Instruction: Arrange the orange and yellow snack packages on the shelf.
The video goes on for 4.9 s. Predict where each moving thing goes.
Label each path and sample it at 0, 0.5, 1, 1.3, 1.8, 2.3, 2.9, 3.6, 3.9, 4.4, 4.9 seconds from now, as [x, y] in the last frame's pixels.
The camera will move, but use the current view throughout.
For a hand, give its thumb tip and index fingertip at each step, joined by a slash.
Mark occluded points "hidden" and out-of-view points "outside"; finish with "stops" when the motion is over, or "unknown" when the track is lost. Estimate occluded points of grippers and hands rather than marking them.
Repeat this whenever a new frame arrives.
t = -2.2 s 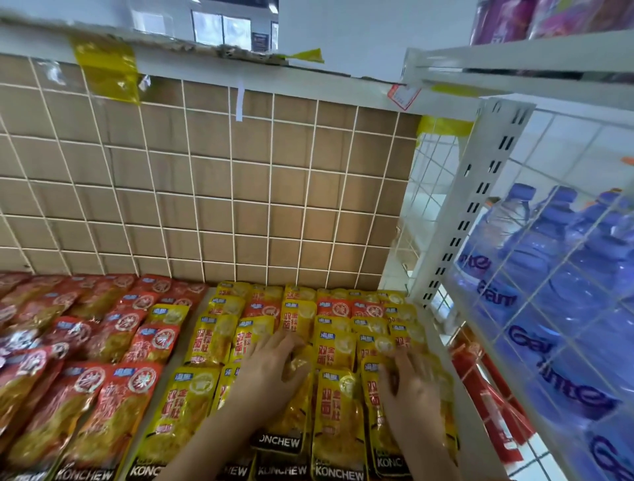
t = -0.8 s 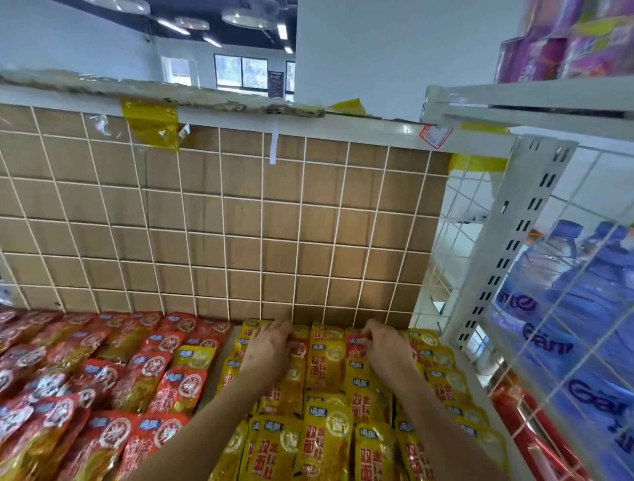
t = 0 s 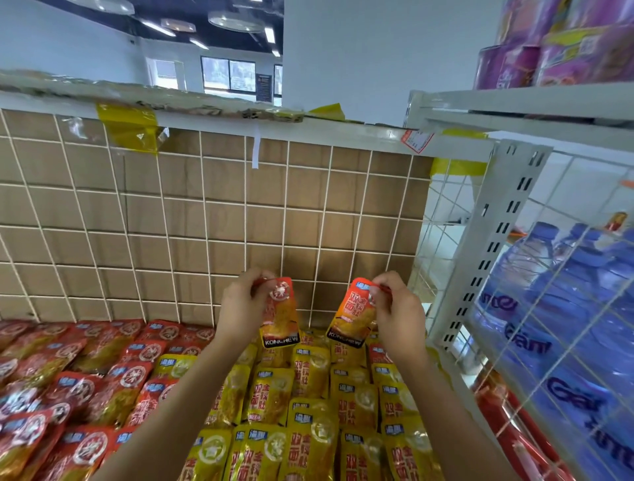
orange KONCHEW snack packet: [279, 312] [210, 404] outside outside outside outside outside stops
orange KONCHEW snack packet: [355, 312] [354, 401] [266, 445] [174, 444] [65, 455] outside outside stops
yellow KONCHEW snack packet: [174, 366] [174, 366] [174, 366] [174, 366] [174, 366] [174, 366] [174, 366] [174, 366] [175, 364] [167, 350] [181, 335]
left hand: [270, 280]/[276, 281] [219, 338]/[226, 341] [73, 412]/[83, 405] outside outside outside outside [88, 432]/[142, 382] [123, 441]/[146, 424] [115, 444]/[145, 406] [107, 458]/[128, 442]
right hand: [372, 284]/[371, 286] [360, 347]/[360, 353] [277, 374]/[273, 383] [206, 371]/[193, 376] [118, 383]/[101, 394] [89, 406]/[85, 408] [99, 427]/[98, 415] [185, 355]/[196, 334] [181, 358]/[196, 340] [186, 331]/[191, 328] [222, 322]/[212, 321]

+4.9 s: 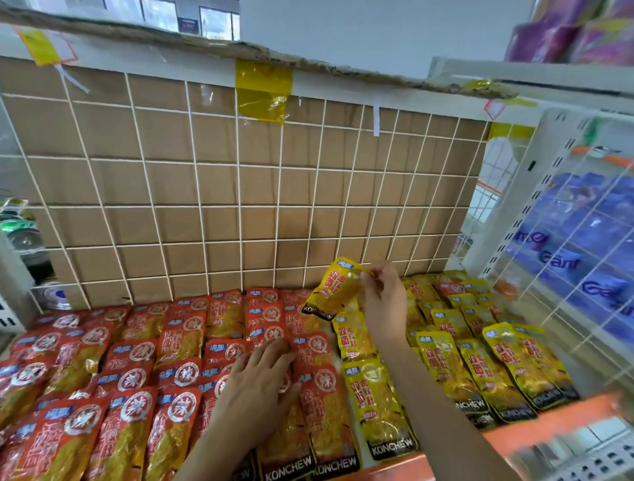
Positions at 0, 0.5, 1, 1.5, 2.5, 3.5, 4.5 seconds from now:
yellow KONCHEW snack packet: [335, 289] [421, 358] [380, 402] stops
orange KONCHEW snack packet: [451, 289] [451, 289] [451, 289] [451, 289] [444, 290] [444, 283] [265, 416]
left hand: [301, 394]/[293, 385] [300, 361]/[294, 328] [322, 352]/[316, 326] [383, 338]/[373, 327] [447, 284]/[439, 280] [437, 248]/[445, 251] [250, 362]/[261, 358]
right hand: [363, 274]/[362, 274] [426, 315]/[428, 312] [374, 346]/[373, 340] [467, 325]/[461, 314] [481, 323]/[471, 318] [481, 328]/[470, 319] [368, 351]/[352, 327]

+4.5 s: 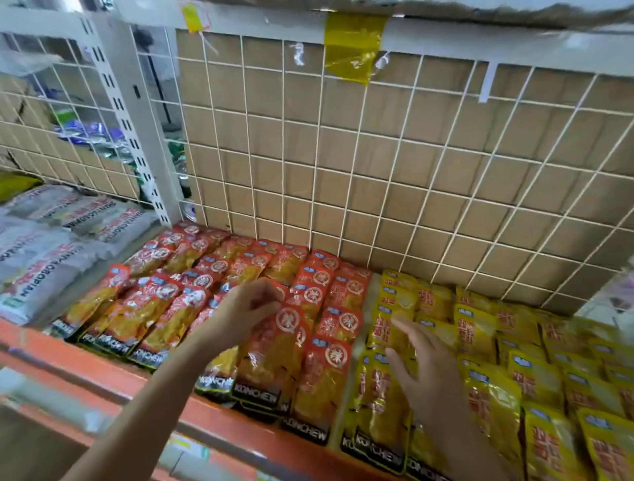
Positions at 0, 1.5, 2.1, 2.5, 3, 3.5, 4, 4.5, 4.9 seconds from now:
orange KONCHEW snack packet: [271, 355] [329, 370] stops
orange KONCHEW snack packet: hidden hidden [154, 253] [154, 253] [154, 253] [154, 253] [154, 253] [146, 265] [152, 266]
left hand: [277, 306]/[281, 305] [144, 294]/[147, 280] [133, 267]/[165, 260] [127, 265]/[168, 258] [126, 263]/[167, 250] [128, 274]/[137, 245] [120, 299]/[123, 253] [114, 294]/[113, 249] [120, 285]/[119, 252]
right hand: [385, 348]/[385, 320] [243, 305]/[253, 272] [182, 261]/[196, 238] [173, 239]/[182, 222] [174, 241]/[183, 228] [159, 238]/[164, 237] [141, 274]/[145, 278] [151, 253]/[148, 257] [153, 257]/[159, 258]

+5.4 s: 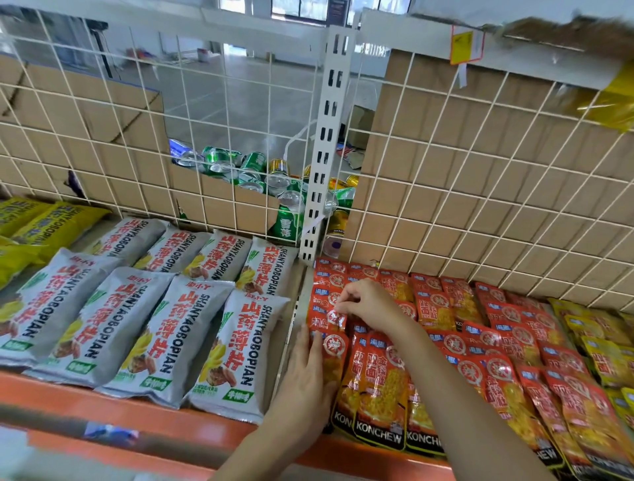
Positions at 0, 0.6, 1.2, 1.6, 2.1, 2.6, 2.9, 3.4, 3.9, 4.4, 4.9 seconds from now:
orange KONCHEW snack packet: [383, 390] [383, 390] [383, 390] [383, 390] [383, 390] [383, 390] [383, 390] [383, 390] [386, 385] [396, 373] [430, 373]
orange KONCHEW snack packet: [349, 382] [349, 382] [349, 382] [349, 382] [349, 382] [349, 382] [349, 382] [349, 382] [349, 382] [353, 374] [365, 367]
left hand: [334, 369]/[313, 316] [331, 373]/[317, 321] [334, 365]/[324, 317] [335, 350]/[327, 305] [356, 354]/[345, 335] [351, 302]/[343, 275] [345, 299]/[336, 275] [343, 302]/[336, 279] [347, 302]/[351, 284] [374, 330]/[384, 313] [359, 300]/[363, 288]
right hand: [332, 306]/[334, 307] [332, 307]/[333, 305] [333, 306]/[334, 306] [360, 294]/[358, 295] [366, 357]/[368, 326] [362, 352]/[363, 322] [362, 351]/[362, 324] [362, 350]/[363, 322] [367, 348]/[364, 320] [389, 324]/[390, 315] [421, 326]/[424, 323]

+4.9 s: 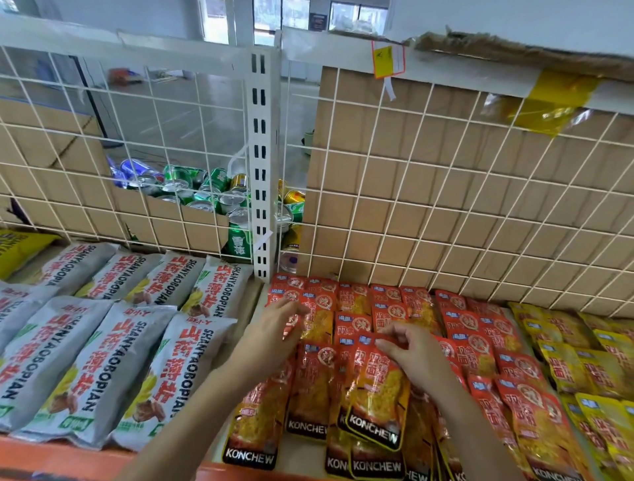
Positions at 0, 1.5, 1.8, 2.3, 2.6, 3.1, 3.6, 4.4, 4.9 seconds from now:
orange KONCHEW snack packet: [312, 389] [313, 374] [317, 358] [317, 344] [317, 346] [317, 346] [320, 328] stops
left hand: [306, 318]/[312, 305] [320, 316]/[319, 282] [307, 287]/[315, 275] [303, 291]/[316, 282] [306, 290]/[318, 278] [298, 279]/[307, 267] [276, 343]/[274, 304] [278, 386]/[264, 333] [306, 363]/[318, 330]
right hand: [371, 342]/[373, 338] [322, 326]/[326, 327] [320, 313]/[323, 313] [318, 303]/[320, 304] [319, 304]/[320, 305] [320, 298]/[325, 298] [298, 350]/[295, 333] [278, 384]/[287, 348] [375, 351]/[377, 331]

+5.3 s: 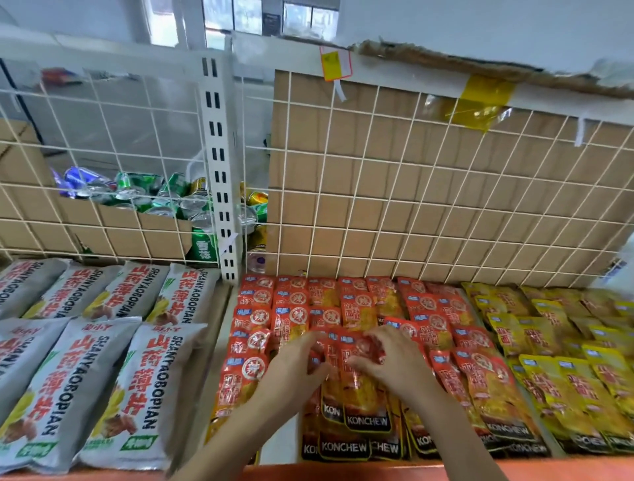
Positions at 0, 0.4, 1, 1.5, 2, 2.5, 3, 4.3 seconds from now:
orange KONCHEW snack packet: [364, 383] [363, 381] [356, 378] [356, 380] [356, 379] [348, 375] [293, 393] [286, 411]
orange KONCHEW snack packet: [333, 377] [332, 377] [284, 373] [290, 372] [290, 369] [285, 350] stops
left hand: [331, 355]/[329, 324] [325, 352]/[322, 319] [267, 348]/[271, 319] [278, 347]/[278, 324] [299, 341]/[291, 308] [306, 370]/[303, 318] [258, 354]/[259, 313] [300, 367]/[288, 326]
right hand: [341, 357]/[361, 325] [361, 337]/[370, 336] [358, 332]/[362, 332] [357, 332]/[360, 333] [356, 332]/[359, 332] [349, 329]/[351, 327] [288, 343]/[290, 342] [320, 343]/[322, 325]

